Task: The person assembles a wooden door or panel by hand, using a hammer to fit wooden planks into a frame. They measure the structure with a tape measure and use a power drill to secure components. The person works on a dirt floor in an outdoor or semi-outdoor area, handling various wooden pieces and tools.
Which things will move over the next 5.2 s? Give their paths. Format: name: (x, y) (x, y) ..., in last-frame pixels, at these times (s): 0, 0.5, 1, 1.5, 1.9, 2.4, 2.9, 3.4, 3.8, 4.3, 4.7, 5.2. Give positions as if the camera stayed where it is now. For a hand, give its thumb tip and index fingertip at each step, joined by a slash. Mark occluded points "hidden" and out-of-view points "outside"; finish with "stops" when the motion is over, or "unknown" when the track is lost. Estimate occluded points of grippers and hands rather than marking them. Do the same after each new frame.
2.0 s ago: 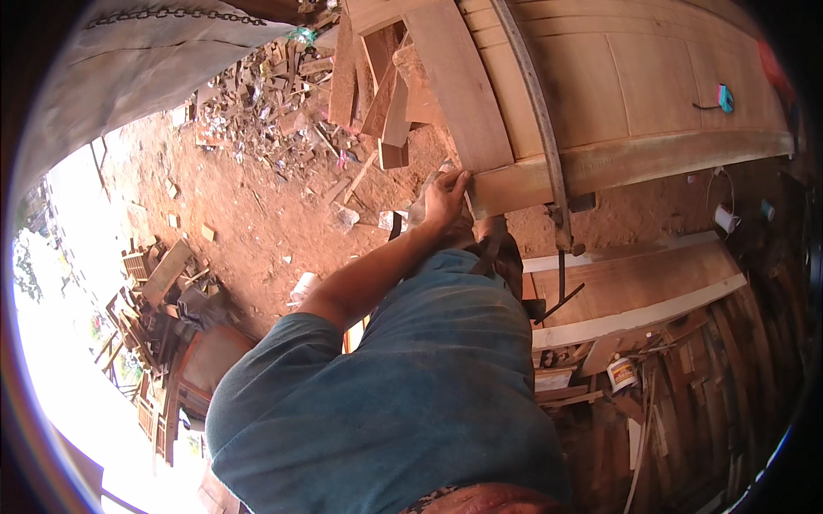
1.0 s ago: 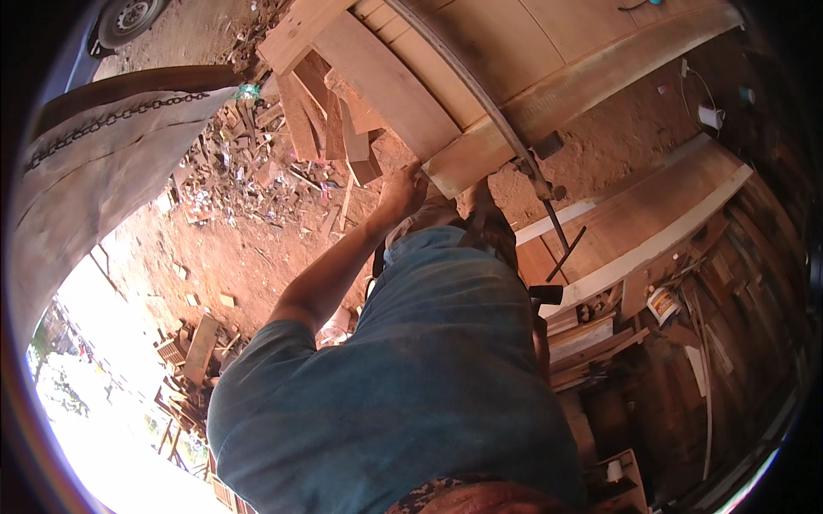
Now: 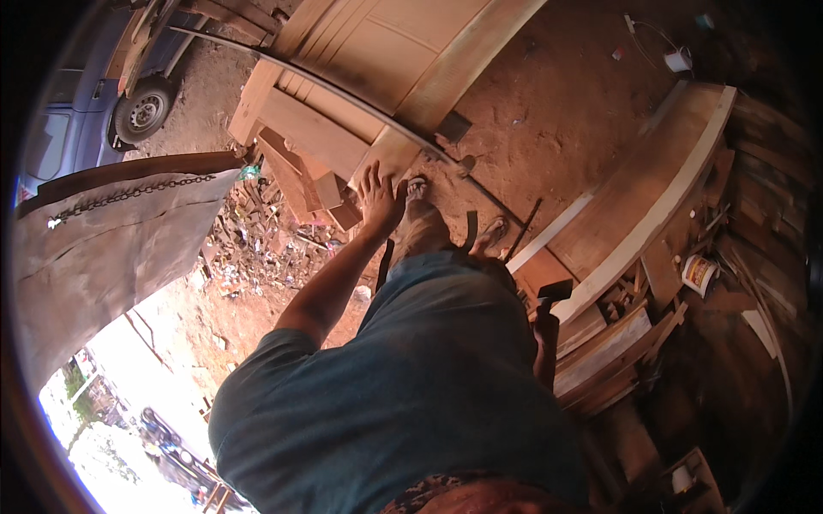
wooden-handled hammer: hidden (549, 126) (494, 57) (494, 57) (494, 57) (494, 57) (494, 57) (494, 57) (494, 57) (521, 113) (475, 125) (480, 128)
long metal bar clamp: (366, 109) (389, 126) (394, 126) (382, 131) (383, 128) (396, 125) (391, 123) (371, 116) stops
left hand: (408, 186)/(396, 171) (509, 234)/(511, 249) (517, 229)/(511, 246) (518, 230)/(511, 242) (520, 224)/(525, 236) (547, 244)/(538, 249) (562, 200)/(556, 220) (542, 179)/(534, 176) (406, 36)/(402, 33) (437, 38)/(436, 23) (437, 40)/(436, 29) (438, 39)/(435, 31)

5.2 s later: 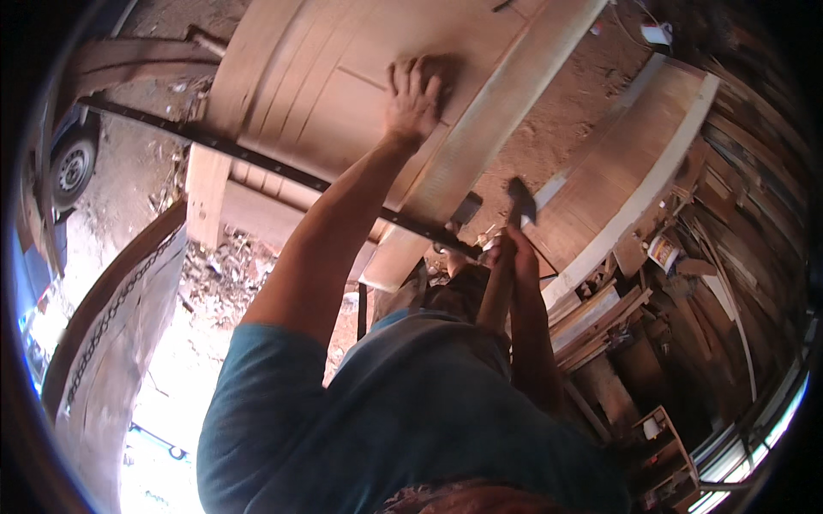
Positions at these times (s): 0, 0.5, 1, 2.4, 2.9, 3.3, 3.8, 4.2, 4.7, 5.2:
wooden-handled hammer: (508, 244) (507, 295) (456, 368) (375, 254) (357, 257) (350, 265) stops
left hand: (446, 88)/(440, 73) (428, 135)/(419, 114) (272, 213)/(242, 198) (340, 286)/(338, 280) (337, 283)/(338, 275) (335, 289)/(333, 283) (334, 295)/(336, 291) (329, 295)/(335, 289) (332, 292)/(340, 284) (326, 294)/(333, 285)
right hand: (515, 226)/(505, 234) (516, 273)/(507, 274) (458, 360)/(455, 361) (380, 241)/(381, 240) (364, 238)/(363, 239) (355, 244)/(354, 246) stops

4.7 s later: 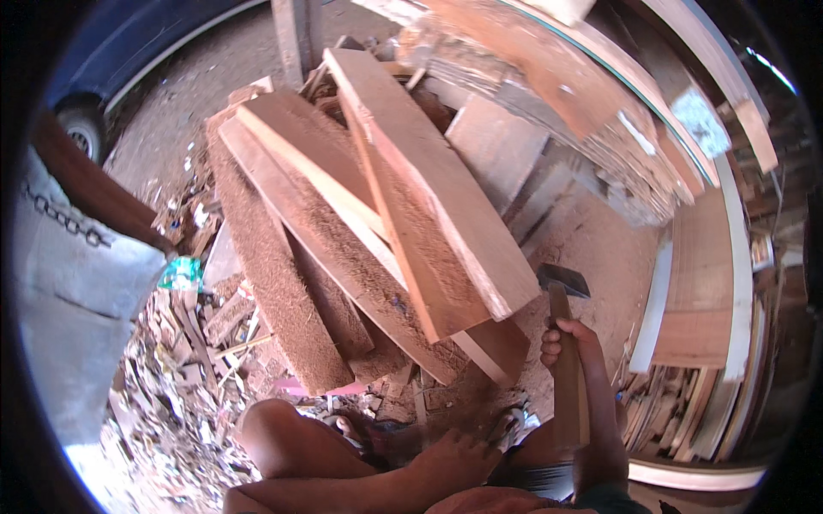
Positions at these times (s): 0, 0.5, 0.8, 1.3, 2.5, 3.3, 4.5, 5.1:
wooden-handled hammer: (564, 341) (559, 342) (562, 344) (594, 400) (679, 11) outside stops
left hand: (482, 470)/(504, 445) (468, 478)/(485, 453) (471, 469)/(482, 454) (533, 449)/(517, 468) (707, 53)/(696, 65) (711, 52)/(710, 66) outside (663, 18)/(670, 29)
right hand: (560, 320)/(556, 324) (551, 317)/(545, 321) (552, 319)/(546, 322) (570, 398)/(566, 408) (785, 270)/(779, 278) (734, 186)/(733, 189) outside outside

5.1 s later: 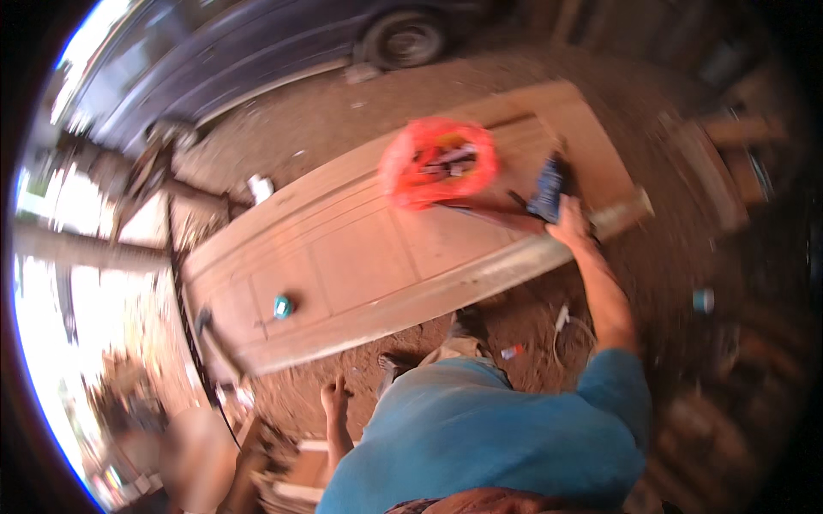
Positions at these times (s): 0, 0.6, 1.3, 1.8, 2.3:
blue power drill: (550, 190) (296, 405) (214, 424) (185, 389) (154, 374)
left hand: (339, 376)/(345, 387) (253, 381)/(273, 374) (191, 416)/(199, 418) (179, 373)/(184, 376) (153, 372)/(157, 366)
right hand: (554, 228)/(567, 200) (347, 422)/(332, 403) (238, 412)/(226, 407) (199, 391)/(193, 381) (169, 381)/(171, 379)

